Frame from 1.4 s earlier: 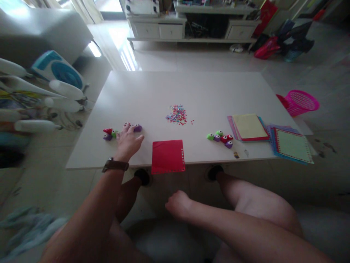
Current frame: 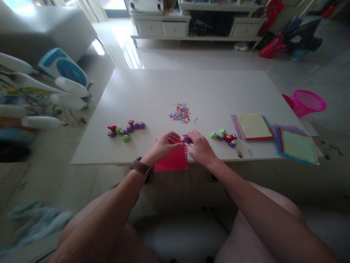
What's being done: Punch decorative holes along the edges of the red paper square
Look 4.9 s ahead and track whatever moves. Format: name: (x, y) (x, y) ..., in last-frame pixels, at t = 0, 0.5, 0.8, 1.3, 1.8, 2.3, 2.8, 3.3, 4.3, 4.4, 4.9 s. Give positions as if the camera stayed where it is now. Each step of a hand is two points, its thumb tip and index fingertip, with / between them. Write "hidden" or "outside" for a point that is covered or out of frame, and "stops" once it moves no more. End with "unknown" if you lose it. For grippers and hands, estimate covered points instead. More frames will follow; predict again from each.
purple craft punch: (185, 140) (193, 137) (192, 140) (190, 144) (189, 148) (188, 148) (188, 149) (186, 150) stops
left hand: (183, 144)/(179, 141) (174, 156)/(174, 151) (174, 149)/(176, 141) (174, 153)/(173, 148) (173, 147)/(176, 143) (173, 147)/(176, 141) (174, 147)/(177, 141) (175, 146)/(178, 142) (180, 146)/(179, 150) (181, 146)/(179, 150) (185, 146)/(179, 150)
right hand: (186, 143)/(180, 138) (194, 139)/(189, 137) (193, 142)/(190, 141) (193, 145)/(190, 145) (194, 147)/(191, 147) (193, 148)/(190, 148) (192, 149)/(189, 149) (189, 151)/(187, 150) (186, 149)/(186, 149) stops

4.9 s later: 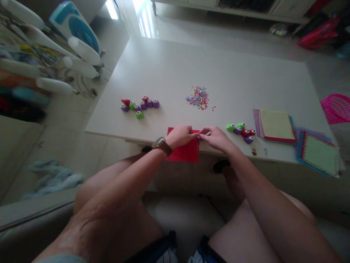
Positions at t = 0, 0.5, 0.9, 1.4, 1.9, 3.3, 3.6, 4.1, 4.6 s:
red paper square: (183, 146) (183, 146) (183, 146) (183, 147) (183, 146) (182, 145) (170, 135) stops
left hand: (198, 134)/(191, 137) (200, 135)/(191, 136) (201, 135)/(191, 136) (201, 135)/(190, 135) (199, 134)/(190, 134) (191, 138)/(191, 136) (194, 146)/(194, 140) (186, 137)/(184, 125) (173, 134)/(175, 136)
right hand: (199, 136)/(198, 137) (198, 137)/(198, 137) (200, 136)/(198, 136) (198, 136)/(198, 136) (199, 135)/(200, 135) (213, 132)/(206, 121) (210, 132)/(205, 127) (200, 133)/(196, 130) (180, 102)/(174, 102)

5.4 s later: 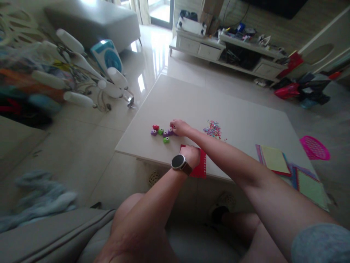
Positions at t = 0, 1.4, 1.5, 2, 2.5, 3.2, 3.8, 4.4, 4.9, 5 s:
red paper square: (194, 161) (195, 166) (197, 167) (200, 167) (200, 167) (200, 167) (202, 168) (202, 168) (205, 168) (205, 168)
red craft punch: (173, 126) (222, 158) (221, 158) (218, 158) (219, 158) (216, 160) stops
left hand: (194, 154)/(195, 155) (197, 157)/(199, 151) (199, 157)/(200, 154) (205, 154)/(205, 157) (205, 153)/(204, 157) (205, 155)/(205, 158) (207, 155)/(207, 155) (206, 162)/(201, 161) (214, 157)/(203, 163) (215, 157)/(203, 162)
right hand: (173, 129)/(169, 129) (222, 162)/(219, 160) (222, 162)/(218, 161) (218, 162)/(216, 161) (217, 160)/(217, 160) (216, 163)/(213, 162) (216, 162)/(212, 161) (214, 159)/(213, 159) stops

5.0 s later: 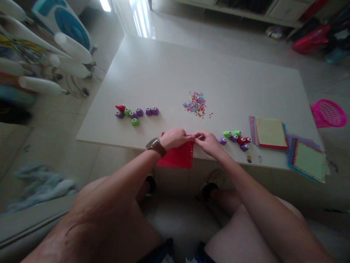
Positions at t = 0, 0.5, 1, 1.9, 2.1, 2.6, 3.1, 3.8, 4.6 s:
purple craft punch: (155, 111) (155, 111) (155, 111) (155, 111) (155, 111) (155, 111) (155, 111) (155, 111) (170, 119)
left hand: (195, 137)/(183, 143) (194, 138)/(183, 144) (189, 136)/(183, 145) (186, 140)/(182, 145) (186, 140)/(183, 145) (186, 139)/(182, 144) (186, 141)/(182, 145) (182, 128)/(183, 126) (168, 121)/(171, 118)
right hand: (193, 139)/(192, 140) (191, 140)/(192, 139) (198, 134)/(198, 134) (209, 138)/(201, 134) (205, 140)/(197, 134) (203, 137)/(196, 131) (205, 134)/(201, 133) (210, 136)/(210, 138) (205, 136)/(205, 138)

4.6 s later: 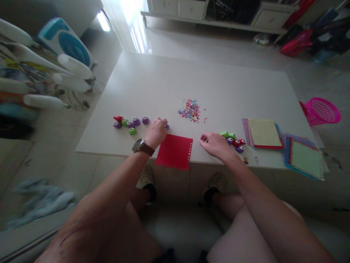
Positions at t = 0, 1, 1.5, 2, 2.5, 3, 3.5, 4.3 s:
purple craft punch: (166, 126) (196, 138) (199, 138) (199, 138) (198, 138) (196, 141) (195, 144) (194, 144)
left hand: (164, 128)/(167, 125) (193, 140)/(193, 138) (181, 146)/(185, 138) (186, 139)/(187, 142) (187, 138)/(188, 142) (187, 139)/(188, 142) (187, 147)/(185, 148) (191, 145)/(186, 147)
right hand: (201, 141)/(201, 143) (195, 142)/(191, 137) (201, 142)/(196, 139) (200, 140)/(198, 139) (198, 140)/(199, 140) (196, 143)/(195, 143) stops

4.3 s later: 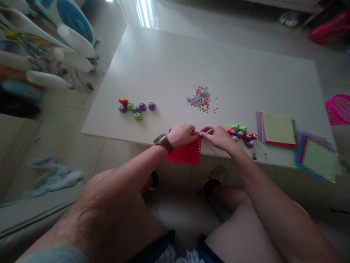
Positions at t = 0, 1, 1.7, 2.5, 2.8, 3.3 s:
red paper square: (184, 148) (183, 147) (183, 147) (183, 147) (183, 145) (181, 140)
purple craft punch: (201, 134) (206, 132) (224, 132) hidden hidden (225, 133)
left hand: (198, 135)/(192, 138) (195, 134)/(191, 136) (191, 140)/(190, 137) (191, 140)/(190, 137) (191, 140)/(190, 137) (187, 134)/(185, 128)
right hand: (201, 134)/(200, 134) (204, 132)/(203, 132) (225, 132)/(220, 130) (212, 133)/(204, 126) (207, 135)/(203, 134) (181, 183)/(179, 183)

